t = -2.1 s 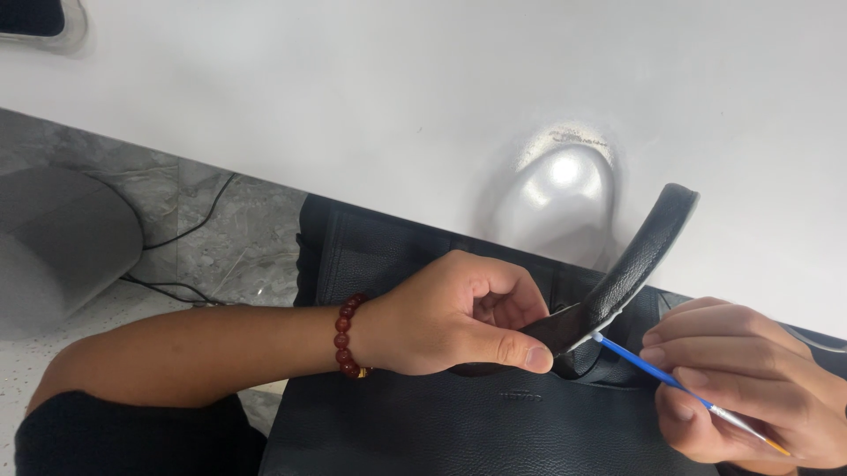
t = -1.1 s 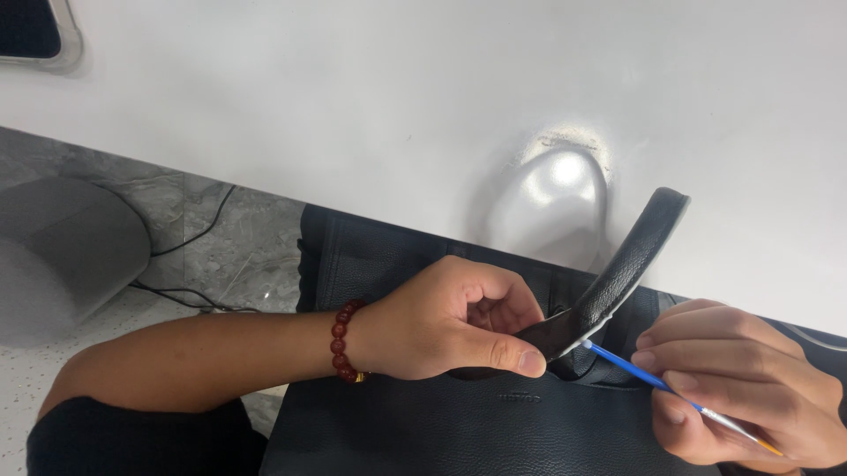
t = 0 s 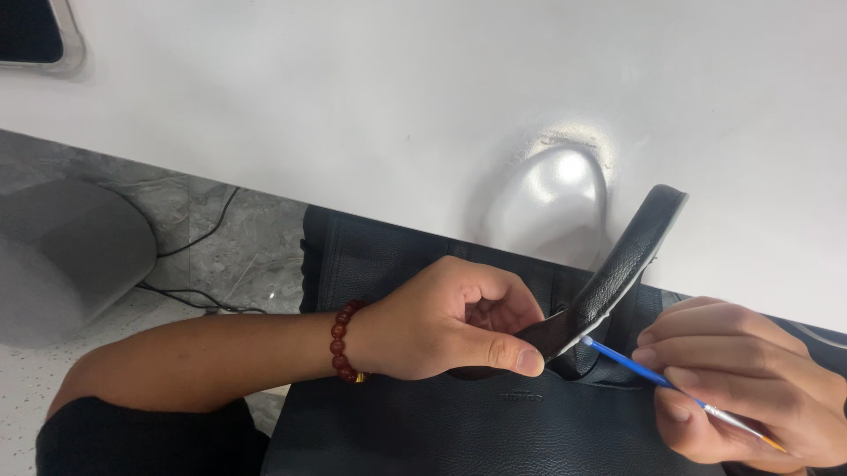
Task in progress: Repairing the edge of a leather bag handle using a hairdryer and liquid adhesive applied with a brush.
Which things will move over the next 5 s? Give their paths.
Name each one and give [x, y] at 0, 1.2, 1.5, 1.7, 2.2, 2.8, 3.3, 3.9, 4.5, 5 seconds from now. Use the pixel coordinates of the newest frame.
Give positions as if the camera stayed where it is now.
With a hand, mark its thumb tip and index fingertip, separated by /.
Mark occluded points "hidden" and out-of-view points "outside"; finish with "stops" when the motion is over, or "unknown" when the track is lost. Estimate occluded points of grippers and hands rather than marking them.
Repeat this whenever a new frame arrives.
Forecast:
blue-handled paintbrush: [668, 386] [655, 397] [650, 399] [654, 399] [646, 398] [663, 396] [643, 393] stops
black leather bag handle: [623, 270] [621, 267] [620, 266] [619, 265] [619, 264] [614, 253] stops
right hand: [650, 387]/[675, 370] [633, 396]/[663, 384] [625, 397]/[657, 386] [629, 395]/[663, 385] [622, 398]/[653, 385] [643, 391]/[676, 374] [616, 390]/[649, 375] stops

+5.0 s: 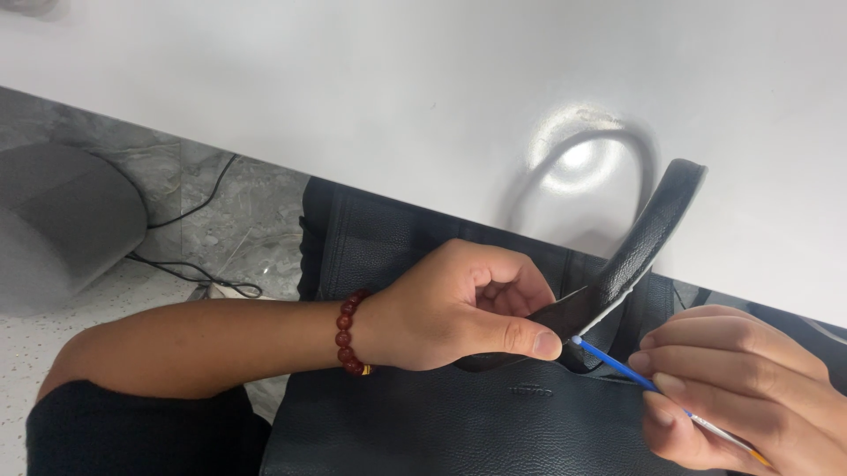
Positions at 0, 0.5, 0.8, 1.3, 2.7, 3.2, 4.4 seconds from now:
blue-handled paintbrush: [660, 393] [710, 394] [711, 395] [690, 408] [677, 395] [678, 396] [676, 405]
black leather bag handle: [638, 249] [619, 236] [613, 228] [622, 237] [640, 245] stops
left hand: [547, 348]/[552, 327] [552, 338]/[577, 321] [551, 324]/[584, 324] [558, 344]/[581, 326] [551, 350]/[565, 322] [551, 350]/[564, 323] [551, 349]/[551, 324]
right hand: [637, 387]/[669, 373] [684, 386]/[701, 370] [685, 395]/[709, 372] [658, 401]/[691, 385] [642, 390]/[677, 378] [646, 388]/[679, 373] [639, 397]/[687, 381]

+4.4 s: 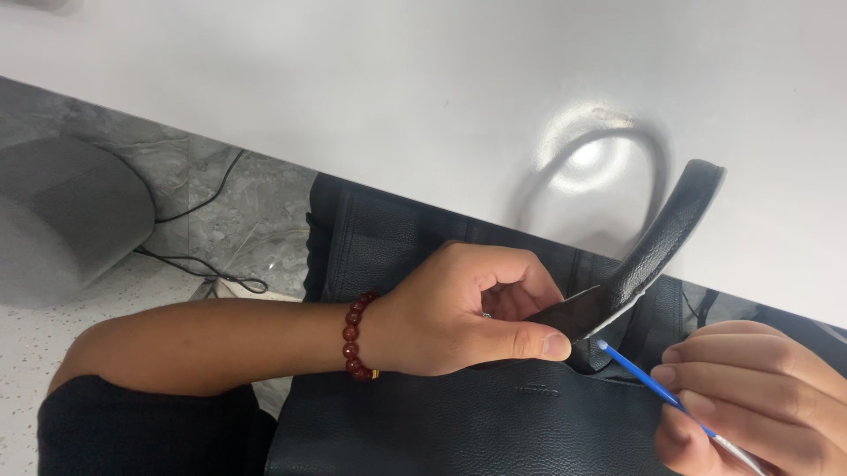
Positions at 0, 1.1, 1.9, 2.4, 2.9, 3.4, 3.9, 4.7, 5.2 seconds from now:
blue-handled paintbrush: [683, 410] [666, 405] [703, 395] [698, 400] [695, 396] [705, 391] [727, 383] [720, 379] [702, 377]
black leather bag handle: [658, 247] [655, 250] [657, 249] [649, 251] [646, 251] [642, 252] [634, 244] [658, 241] [660, 245]
left hand: [557, 351]/[557, 325] [555, 352]/[552, 326] [556, 356]/[562, 322] [557, 356]/[565, 323] [558, 356]/[566, 325] [560, 359]/[566, 327] [563, 354]/[584, 334] [568, 347]/[588, 352] [562, 341]/[585, 358]
right hand: [645, 401]/[695, 386] [630, 395]/[672, 387] [667, 388]/[711, 378] [656, 390]/[705, 381] [659, 389]/[708, 380] [667, 382]/[715, 373] [695, 381]/[729, 356] [683, 379]/[716, 354] [662, 374]/[708, 359]

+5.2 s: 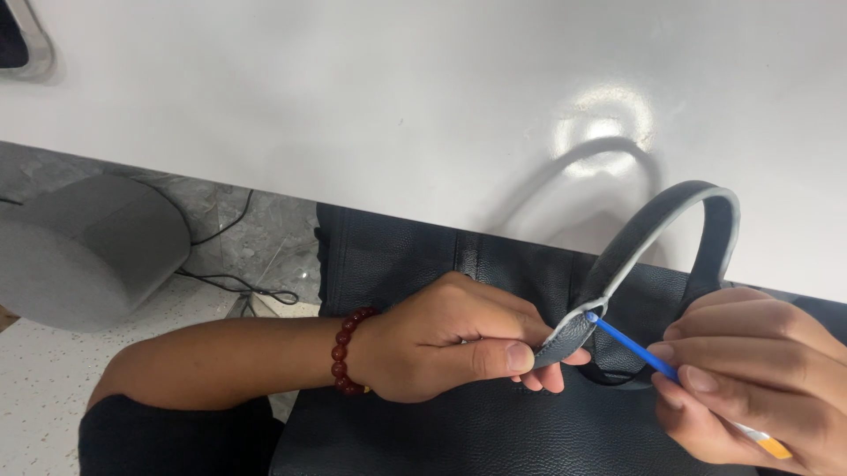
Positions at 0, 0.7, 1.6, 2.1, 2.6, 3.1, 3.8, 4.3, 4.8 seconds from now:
blue-handled paintbrush: [682, 382] [669, 381] [667, 381] [669, 382] [723, 406] [721, 428] [662, 431] [656, 437] [647, 442]
black leather bag handle: [625, 249] [624, 248] [625, 249] [626, 251] [608, 262] [597, 265] [610, 271] stops
left hand: [526, 351]/[560, 365] [522, 352]/[545, 380] [522, 352]/[554, 373] [523, 353]/[561, 368] [526, 380]/[562, 362] [517, 387]/[546, 356] [511, 388]/[535, 352] stops
right hand: [646, 379]/[682, 364] [636, 378]/[679, 371] [632, 378]/[671, 370] [641, 385]/[681, 373] [714, 404]/[737, 381] [732, 439]/[754, 426] [647, 438]/[674, 429] [649, 451]/[670, 436] [639, 459]/[658, 439]

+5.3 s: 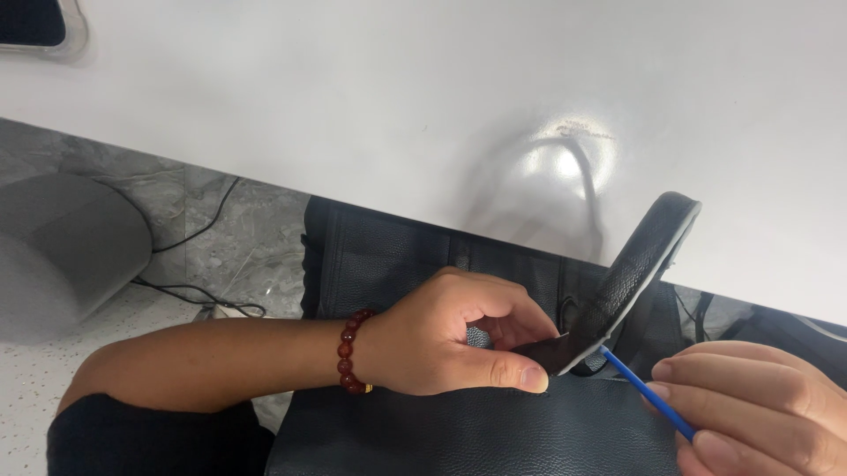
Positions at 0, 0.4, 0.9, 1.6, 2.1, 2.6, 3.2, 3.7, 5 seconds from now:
blue-handled paintbrush: [679, 422] [668, 428] [685, 419] [726, 402] [683, 392] [679, 390] [687, 391] [707, 389] [679, 420]
black leather bag handle: [630, 274] [629, 274] [630, 274] [614, 258] [603, 249] [606, 251] [605, 251] [604, 245] [621, 262]
left hand: [535, 384]/[550, 349] [535, 384]/[549, 351] [536, 385]/[549, 352] [535, 369]/[556, 340] [537, 359]/[565, 341] [538, 363]/[566, 345] [538, 365]/[567, 346] [540, 357]/[571, 346] [541, 376]/[563, 347]
right hand: [670, 431]/[696, 419] [659, 441]/[678, 422] [661, 413]/[704, 414] [679, 398]/[723, 394] [670, 395]/[702, 375] [668, 396]/[704, 374] [671, 389]/[691, 374] [691, 391]/[714, 372] [666, 428]/[699, 410]

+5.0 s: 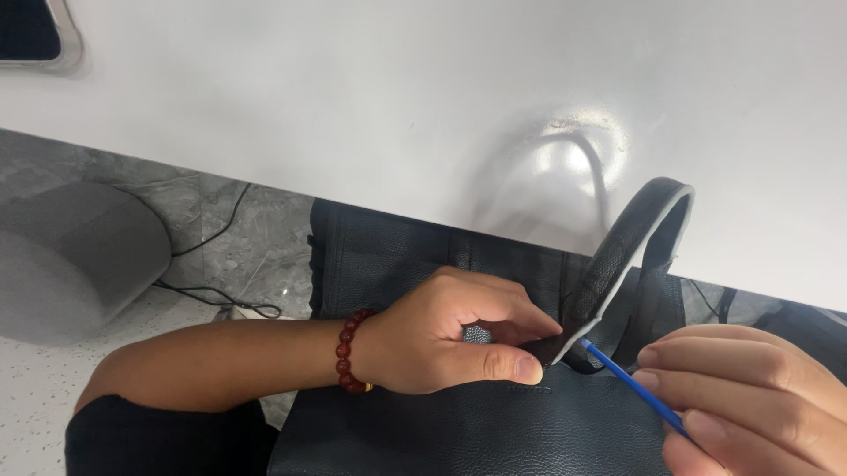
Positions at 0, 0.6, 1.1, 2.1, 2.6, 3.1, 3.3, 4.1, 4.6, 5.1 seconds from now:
blue-handled paintbrush: [671, 418] [672, 415] [654, 423] [722, 413] [739, 393] [650, 423] [646, 423] [640, 419] [678, 416] [641, 422]
black leather bag handle: [613, 258] [614, 259] [609, 256] [591, 239] [608, 237] [618, 258] [614, 256] [614, 256] [617, 254] [626, 258]
left hand: [532, 374]/[557, 345] [531, 373]/[558, 345] [533, 373]/[555, 341] [525, 343]/[565, 338] [528, 331]/[565, 342] [533, 374]/[560, 340] [531, 372]/[559, 339] [529, 370]/[557, 338] [530, 367]/[547, 332] [527, 366]/[539, 334]
right hand: [658, 425]/[691, 407] [653, 420]/[687, 408] [633, 433]/[664, 412] [670, 407]/[725, 410] [719, 398]/[764, 374] [636, 433]/[670, 416] [630, 433]/[660, 415] [618, 420]/[651, 412] [654, 420]/[693, 407] [632, 426]/[670, 418]

